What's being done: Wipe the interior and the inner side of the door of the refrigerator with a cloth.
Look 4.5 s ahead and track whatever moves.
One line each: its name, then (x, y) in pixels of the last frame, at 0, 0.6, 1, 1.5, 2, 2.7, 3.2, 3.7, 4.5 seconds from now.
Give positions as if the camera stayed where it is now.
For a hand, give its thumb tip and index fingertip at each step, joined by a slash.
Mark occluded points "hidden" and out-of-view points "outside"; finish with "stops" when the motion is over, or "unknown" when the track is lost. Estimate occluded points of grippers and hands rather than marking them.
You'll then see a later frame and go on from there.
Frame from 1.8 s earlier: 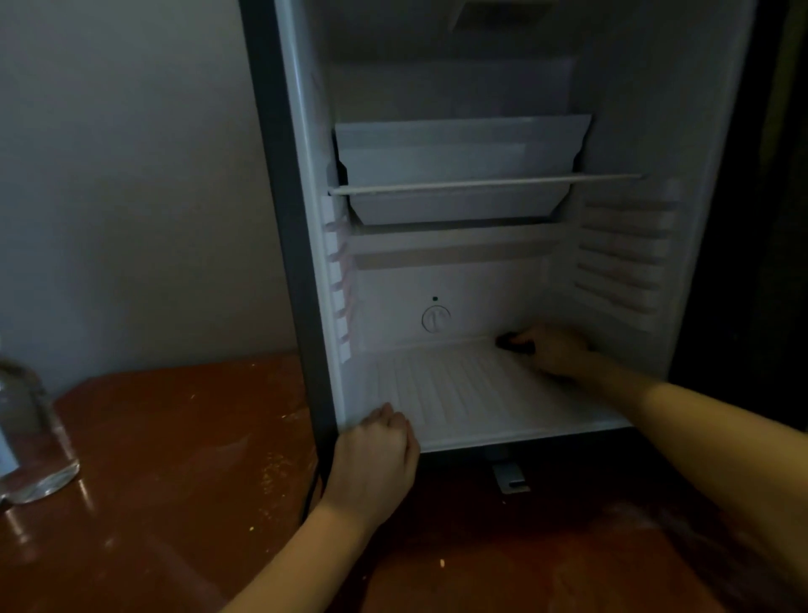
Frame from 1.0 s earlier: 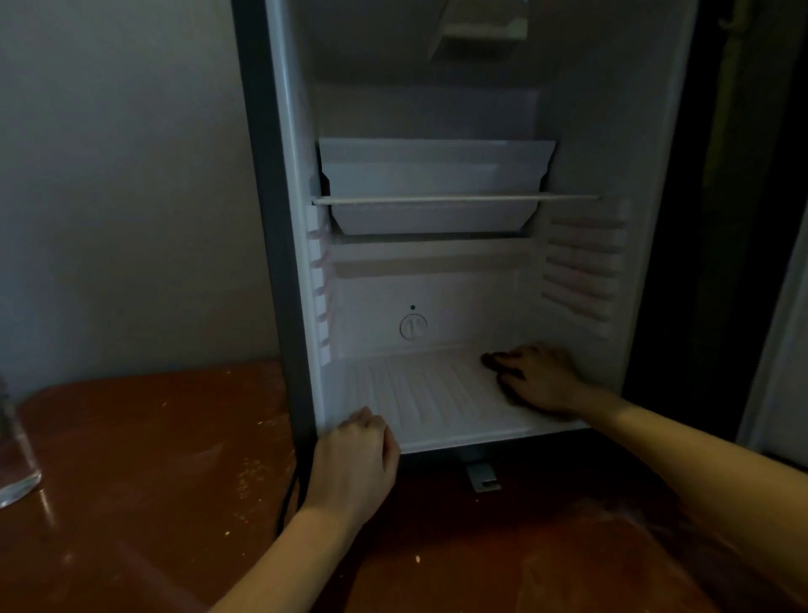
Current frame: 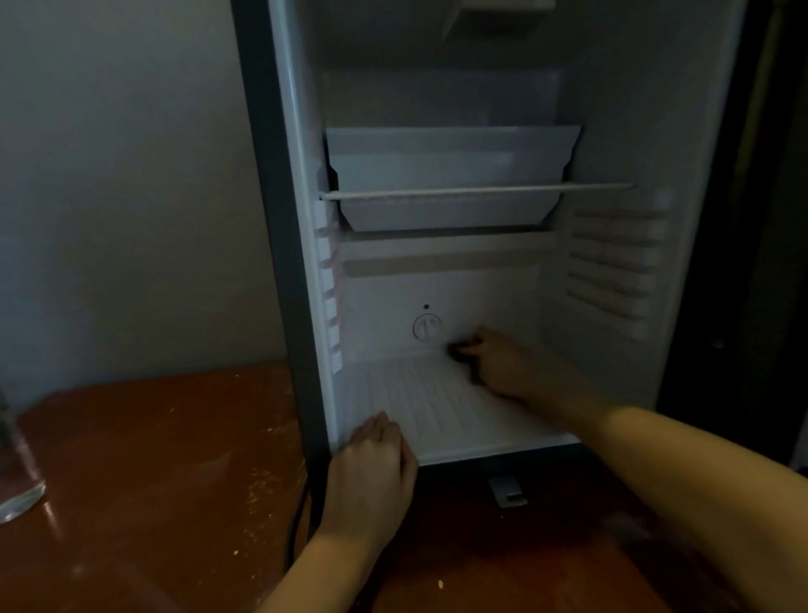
dark brown cloth: (468, 358) (549, 390) (547, 405) (492, 350) (502, 444) (437, 427) (390, 363) (431, 458) (552, 340)
left hand: (411, 426)/(409, 403) (411, 432)/(405, 404) (408, 442)/(398, 398) (410, 452)/(405, 405) (409, 444)/(397, 397) (405, 454)/(392, 399) (405, 530)/(397, 465) (422, 477)/(440, 437) (539, 325)/(543, 318)
right hand: (469, 364)/(453, 350) (567, 392)/(529, 388) (567, 412)/(531, 409) (472, 349)/(469, 346) (526, 433)/(487, 437) (458, 423)/(420, 422) (400, 364)/(378, 358) (425, 455)/(400, 452) (655, 328)/(695, 278)

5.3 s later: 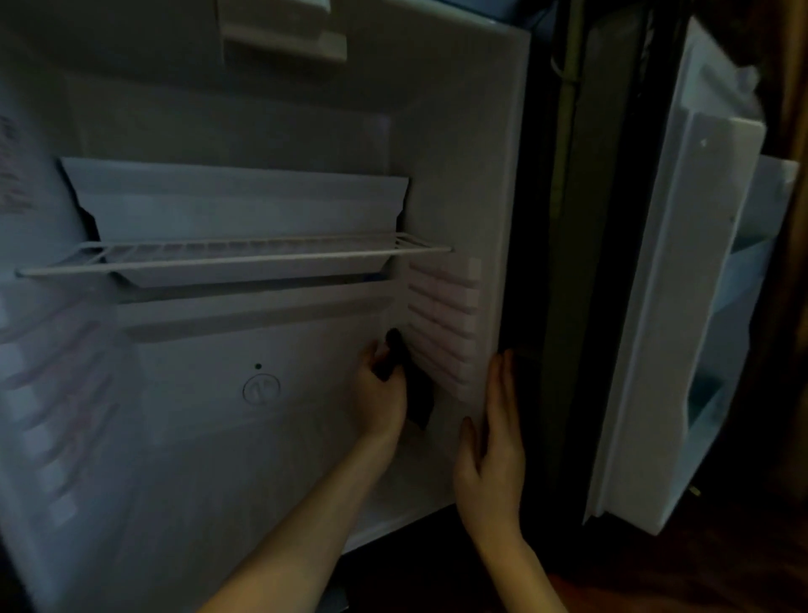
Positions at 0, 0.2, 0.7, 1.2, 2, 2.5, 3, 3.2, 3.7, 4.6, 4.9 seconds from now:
dark brown cloth: (412, 379) (405, 382) (431, 397) (440, 403) (462, 434) (412, 361) (450, 389) (414, 359) (439, 382) (417, 338) (462, 370)
left hand: (396, 356)/(391, 335) (400, 354)/(404, 342) (429, 385)/(438, 365) (435, 383)/(445, 369) (458, 424)/(474, 414) (401, 333)/(408, 327) (441, 358)/(444, 360) (402, 321)/(406, 330) (426, 344)/(430, 342) (404, 303)/(403, 304) (456, 342)/(465, 338)
right hand: (468, 416)/(501, 360) (471, 416)/(501, 360) (460, 410)/(503, 356) (464, 413)/(503, 358) (489, 419)/(501, 365) (481, 411)/(502, 362) (472, 411)/(503, 358) (472, 418)/(504, 362) (474, 432)/(501, 363) stops

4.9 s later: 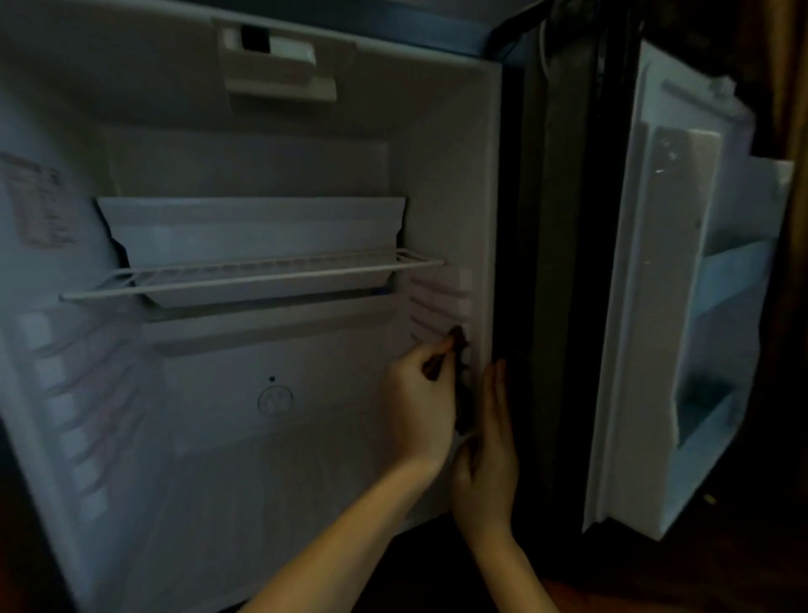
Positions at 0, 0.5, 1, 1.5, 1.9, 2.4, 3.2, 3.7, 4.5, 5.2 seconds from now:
dark brown cloth: (458, 377) (454, 373) (420, 334) (422, 345) (437, 366) (393, 331) (454, 339) (426, 319) (441, 376) (446, 375)
left hand: (453, 350)/(460, 346) (448, 352)/(455, 346) (411, 300)/(417, 301) (405, 311)/(418, 324) (416, 333)/(422, 335) (385, 296)/(388, 289) (454, 341)/(455, 290) (429, 325)/(424, 278) (435, 372)/(421, 337) (438, 360)/(444, 329)

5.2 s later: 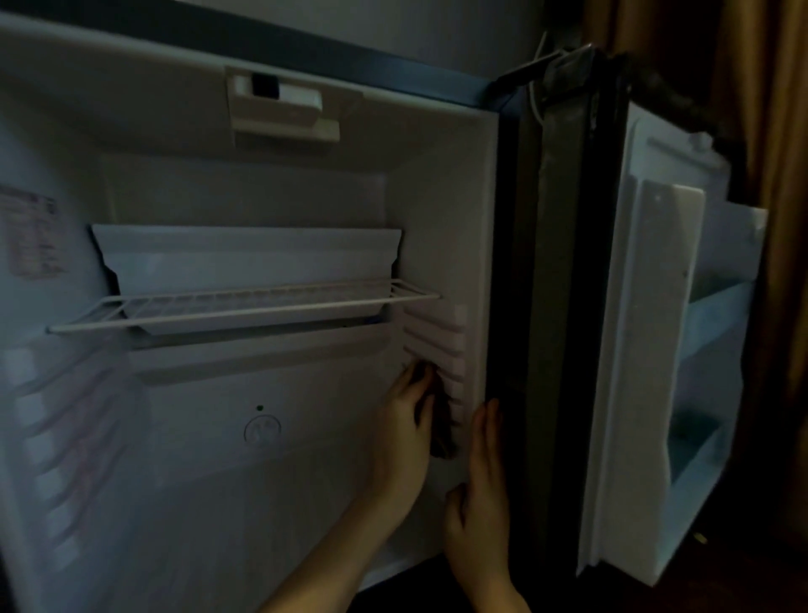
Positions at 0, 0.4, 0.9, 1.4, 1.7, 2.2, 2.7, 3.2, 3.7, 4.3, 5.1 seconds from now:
dark brown cloth: (438, 408) (415, 389) (454, 404) (438, 478) (402, 453) (452, 375) (448, 349) (393, 508) (394, 464) (381, 458) outside
left hand: (431, 393)/(437, 361) (408, 367)/(421, 356) (451, 400)/(461, 388) (434, 459)/(453, 450) (399, 415)/(413, 402) (312, 372)/(306, 283) (284, 386)/(287, 310) (221, 572)/(187, 519) (203, 556)/(188, 504) (193, 556)/(163, 496) outside/(132, 598)
right hand: (461, 491)/(483, 401) (458, 490)/(482, 401) (462, 496)/(482, 404) (448, 489)/(462, 410) (413, 471)/(403, 403) (462, 413)/(451, 381) (468, 377)/(456, 361) (376, 529)/(381, 496) (390, 470)/(383, 453) (384, 474)/(372, 455) outside

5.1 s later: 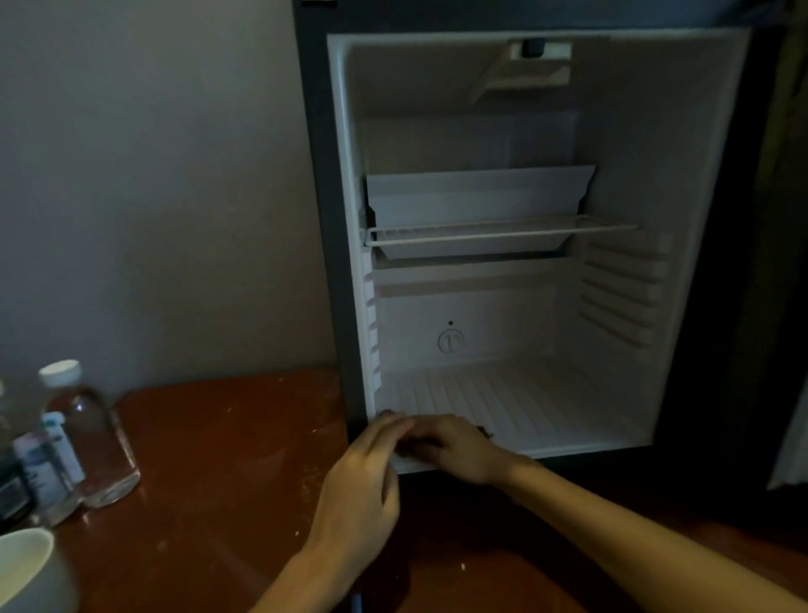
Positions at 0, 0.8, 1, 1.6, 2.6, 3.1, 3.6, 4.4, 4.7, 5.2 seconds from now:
dark brown cloth: (427, 444) (499, 375) (433, 409) (380, 402) (386, 357) (391, 376) (384, 399) (385, 374) (387, 336) (382, 348)
left hand: (392, 462)/(419, 412) (435, 408)/(432, 384) (432, 424)/(427, 401) (375, 330)/(333, 279) (367, 332)/(344, 285) (366, 331)/(342, 286) (364, 329)/(339, 285) (371, 315)/(334, 265) (345, 262)/(316, 210) (360, 258)/(327, 208)
right hand: (411, 441)/(389, 432) (500, 383)/(481, 371) (440, 415)/(416, 405) (382, 390)/(379, 356) (382, 314)/(358, 321) (386, 334)/(361, 318) (381, 367)/(374, 327) (391, 314)/(368, 308) (390, 277)/(365, 284) (383, 305)/(381, 270)

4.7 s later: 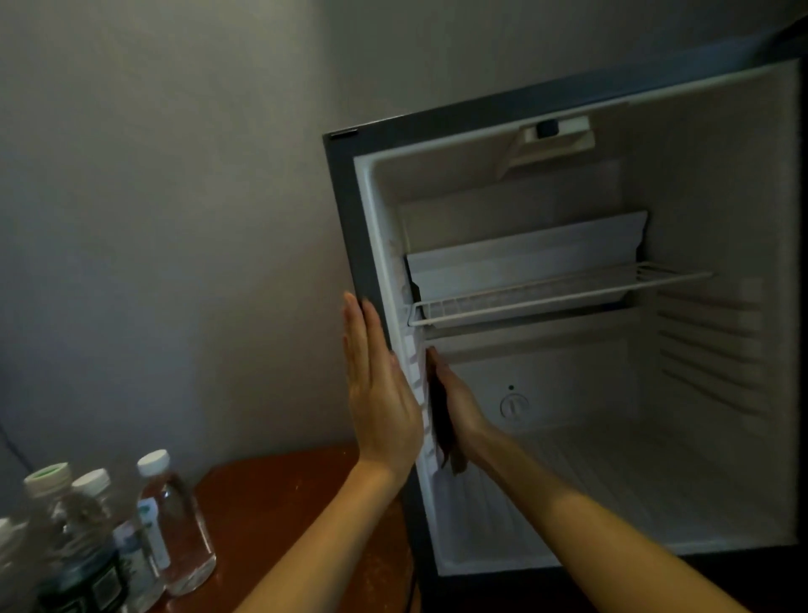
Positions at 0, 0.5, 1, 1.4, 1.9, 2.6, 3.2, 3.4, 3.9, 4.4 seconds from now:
dark brown cloth: (441, 415) (433, 432) (434, 420) (428, 389) (427, 389) (462, 399) (570, 302) (633, 290) (432, 337) (401, 253)
left hand: (387, 349)/(356, 305) (400, 347)/(364, 304) (400, 350)/(366, 304) (401, 350)/(364, 303) (400, 352)/(367, 305) (406, 357)/(366, 310) (417, 350)/(365, 306) (417, 352)/(365, 307) (409, 347)/(366, 304) (378, 244)/(338, 198)
right hand: (437, 354)/(415, 359) (430, 387)/(426, 349) (438, 386)/(443, 343) (424, 348)/(420, 341) (425, 352)/(419, 337) (469, 363)/(453, 331) (603, 310)/(580, 283) (678, 302)/(654, 271) (424, 343)/(413, 318) (401, 202)/(377, 226)

